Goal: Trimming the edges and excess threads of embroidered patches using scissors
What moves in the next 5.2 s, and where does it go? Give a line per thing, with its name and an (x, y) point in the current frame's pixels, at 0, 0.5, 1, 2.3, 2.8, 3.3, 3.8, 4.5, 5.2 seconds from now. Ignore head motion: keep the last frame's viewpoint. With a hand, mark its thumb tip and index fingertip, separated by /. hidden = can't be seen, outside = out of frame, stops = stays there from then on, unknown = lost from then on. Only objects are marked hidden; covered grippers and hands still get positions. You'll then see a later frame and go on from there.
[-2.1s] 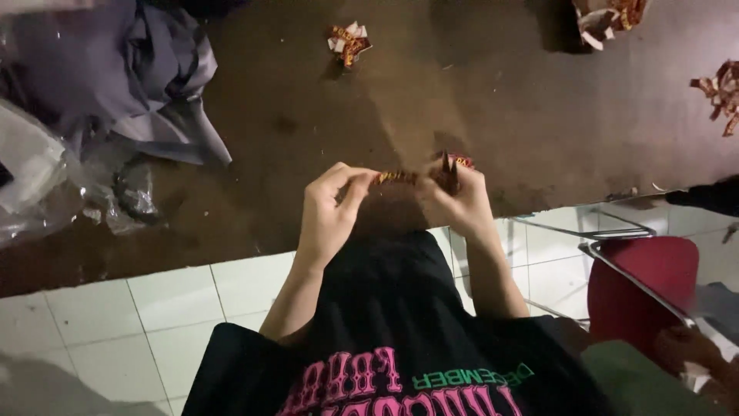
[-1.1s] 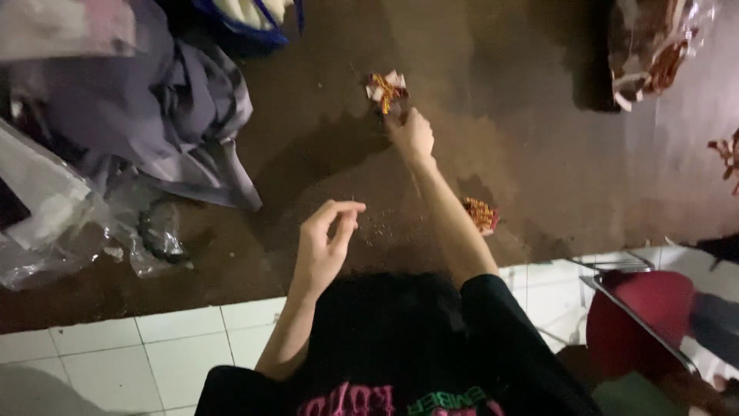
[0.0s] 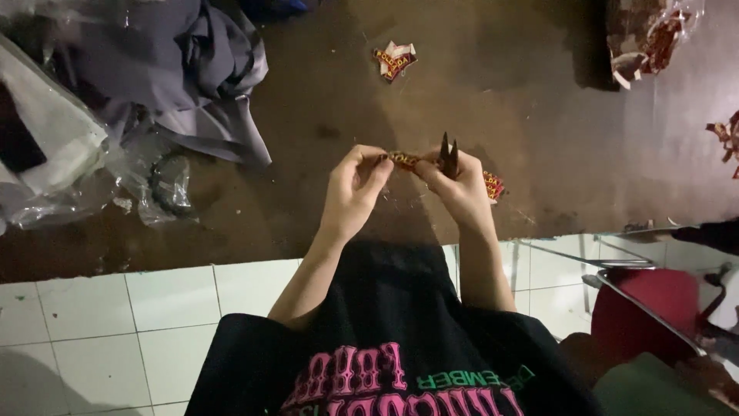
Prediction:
thread snips: (448, 161) (491, 177) (445, 195) (471, 182) (496, 168) (513, 172) (458, 186) (443, 179) (441, 185)
red and yellow POLDA patch: (403, 159) (422, 152) (436, 160) (436, 150) (437, 175) (445, 157) (446, 149) (444, 146) (439, 154)
left hand: (389, 163)/(390, 160) (391, 160)/(397, 156) (401, 168)/(411, 168) (405, 157)/(416, 159) (431, 164)/(430, 176) (419, 159)/(427, 159) (418, 159)/(429, 155) (417, 167)/(424, 161) (413, 167)/(420, 169)
right hand: (415, 166)/(418, 163) (472, 171)/(493, 152) (424, 193)/(450, 178) (454, 178)/(458, 171) (459, 175)/(460, 180) (488, 166)/(507, 150) (441, 190)/(464, 173) (430, 186)/(445, 169) (425, 192)/(440, 175)

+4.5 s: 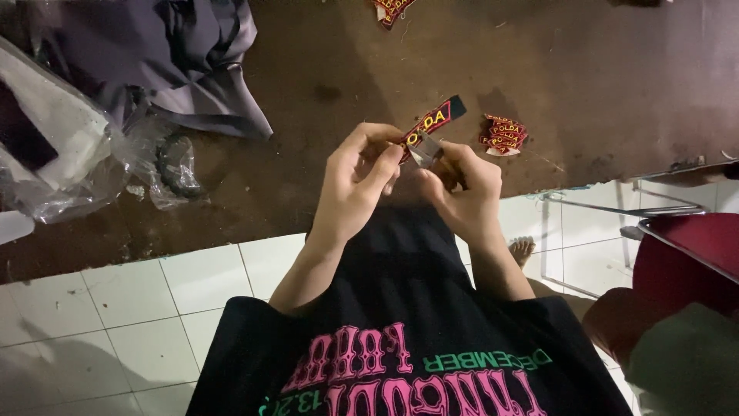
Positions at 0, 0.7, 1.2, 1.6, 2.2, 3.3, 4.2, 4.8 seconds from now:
thread snips: (433, 159) (431, 167) (485, 163) (486, 144) (461, 184) (430, 164) (430, 168) (441, 169)
red and yellow POLDA patch: (425, 125) (421, 134) (417, 136) (428, 158) (427, 147) (421, 147) (416, 149) (411, 148)
left hand: (398, 149)/(406, 143) (393, 151)/(403, 151) (385, 148)/(398, 149) (414, 164)/(418, 168) (406, 155)/(411, 161) (398, 160)/(405, 159) (394, 157)/(404, 155) (394, 157)/(404, 150)
right hand: (420, 169)/(435, 150) (415, 175)/(429, 156) (464, 159)/(471, 139) (457, 157)/(456, 155) (431, 182)/(460, 169) (415, 174)/(434, 157) (419, 180)/(432, 160) (423, 173)/(440, 153)

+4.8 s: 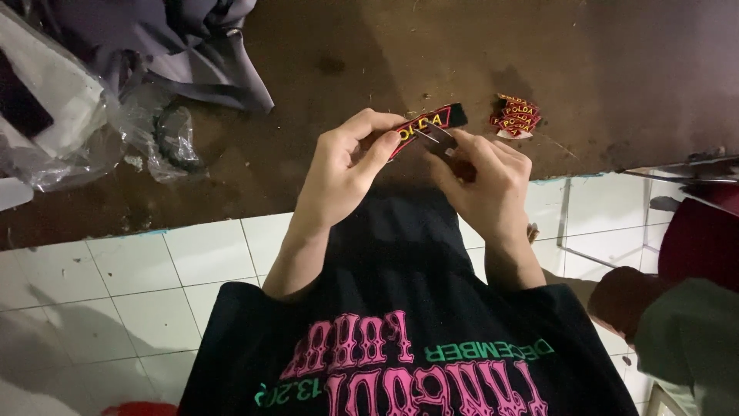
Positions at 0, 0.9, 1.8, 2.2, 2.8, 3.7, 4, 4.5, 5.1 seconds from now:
thread snips: (448, 151) (441, 144) (440, 154) (473, 122) (498, 106) (479, 165) (438, 159) (470, 136) (485, 140)
red and yellow POLDA patch: (417, 127) (414, 128) (419, 133) (419, 136) (419, 113) (419, 128) (425, 137) (425, 130) (400, 119)
left hand: (398, 136)/(409, 129) (396, 140)/(411, 130) (397, 144)/(412, 138) (411, 143)/(415, 140) (390, 131)/(405, 140) (398, 143)/(407, 136) (404, 148)/(416, 141) (409, 149)/(419, 138) (394, 136)/(405, 129)
right hand: (428, 154)/(447, 134) (427, 154)/(445, 134) (429, 156)/(436, 149) (432, 129)/(434, 131) (454, 110)/(466, 136) (452, 163)/(464, 144) (425, 161)/(440, 149) (421, 152)/(430, 138) (466, 141)/(467, 119)

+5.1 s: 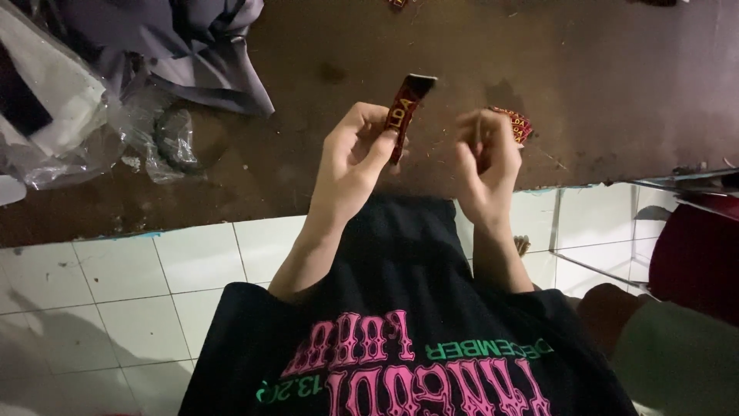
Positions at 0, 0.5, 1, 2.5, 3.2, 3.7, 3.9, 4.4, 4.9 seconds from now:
thread snips: (480, 141) (437, 150) (493, 129) (443, 149) (450, 146) (430, 151) (426, 145) (484, 124) (444, 149)
red and yellow POLDA patch: (400, 117) (414, 124) (417, 133) (401, 147) (393, 149) (391, 151) (391, 150) (393, 127) (400, 124)
left hand: (394, 133)/(404, 126) (405, 142)/(410, 137) (406, 145)/(418, 135) (402, 140)/(413, 138) (405, 142)/(415, 140) (408, 144)/(410, 134) (408, 144)/(412, 134) (380, 133)/(390, 124) (389, 135)/(401, 116)
right hand: (462, 141)/(462, 121) (418, 162)/(431, 154) (460, 138)/(465, 110) (429, 163)/(453, 130) (423, 137)/(425, 133) (419, 141)/(421, 130) (419, 141)/(423, 131) (472, 117)/(479, 128) (421, 157)/(447, 134)

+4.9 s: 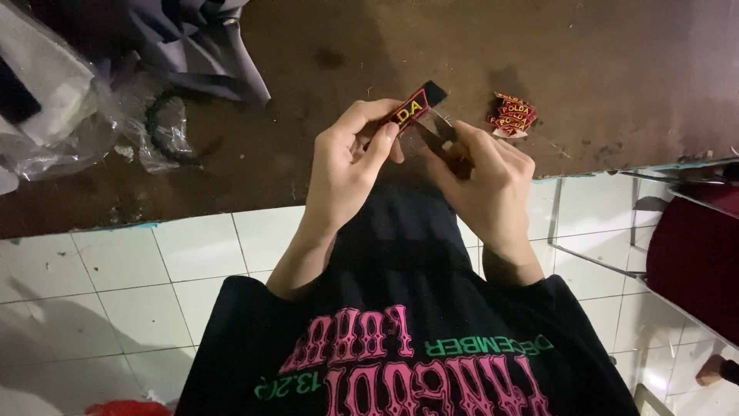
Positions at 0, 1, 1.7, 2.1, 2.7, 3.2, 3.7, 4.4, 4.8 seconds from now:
thread snips: (447, 142) (434, 134) (430, 147) (434, 147) (418, 134) (416, 139) (424, 141) (443, 141) (443, 134)
left hand: (390, 128)/(403, 108) (400, 120)/(405, 114) (397, 120)/(395, 122) (398, 124)/(397, 119) (383, 120)/(385, 120) (385, 126)/(391, 130) (384, 129)/(396, 127) (388, 129)/(398, 128) (392, 128)/(408, 111)
right hand: (423, 150)/(451, 126) (415, 142)/(435, 122) (408, 149)/(428, 148) (412, 149)/(432, 137) (409, 138)/(420, 117) (411, 145)/(413, 125) (412, 155)/(420, 126) (426, 151)/(436, 132) (423, 145)/(443, 136)

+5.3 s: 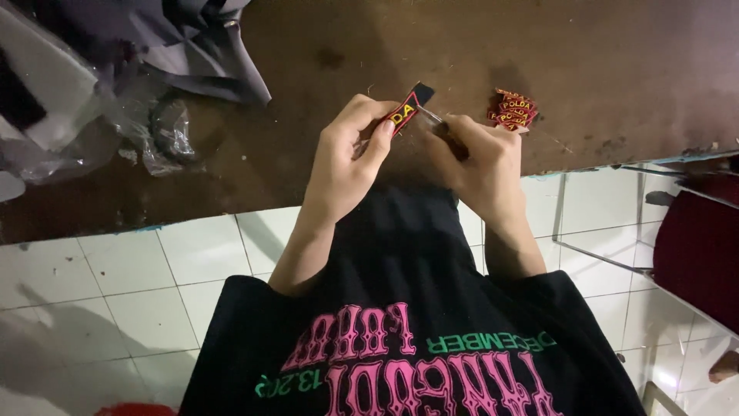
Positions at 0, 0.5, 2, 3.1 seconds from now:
thread snips: (445, 128) (457, 115) (471, 139) (476, 101)
left hand: (391, 124)/(404, 109) (398, 126)/(403, 122) (399, 120)/(404, 118) (382, 114)/(387, 103)
right hand: (423, 137)/(438, 131) (423, 120)/(420, 126) (432, 141)/(448, 112) (456, 111)/(476, 101)

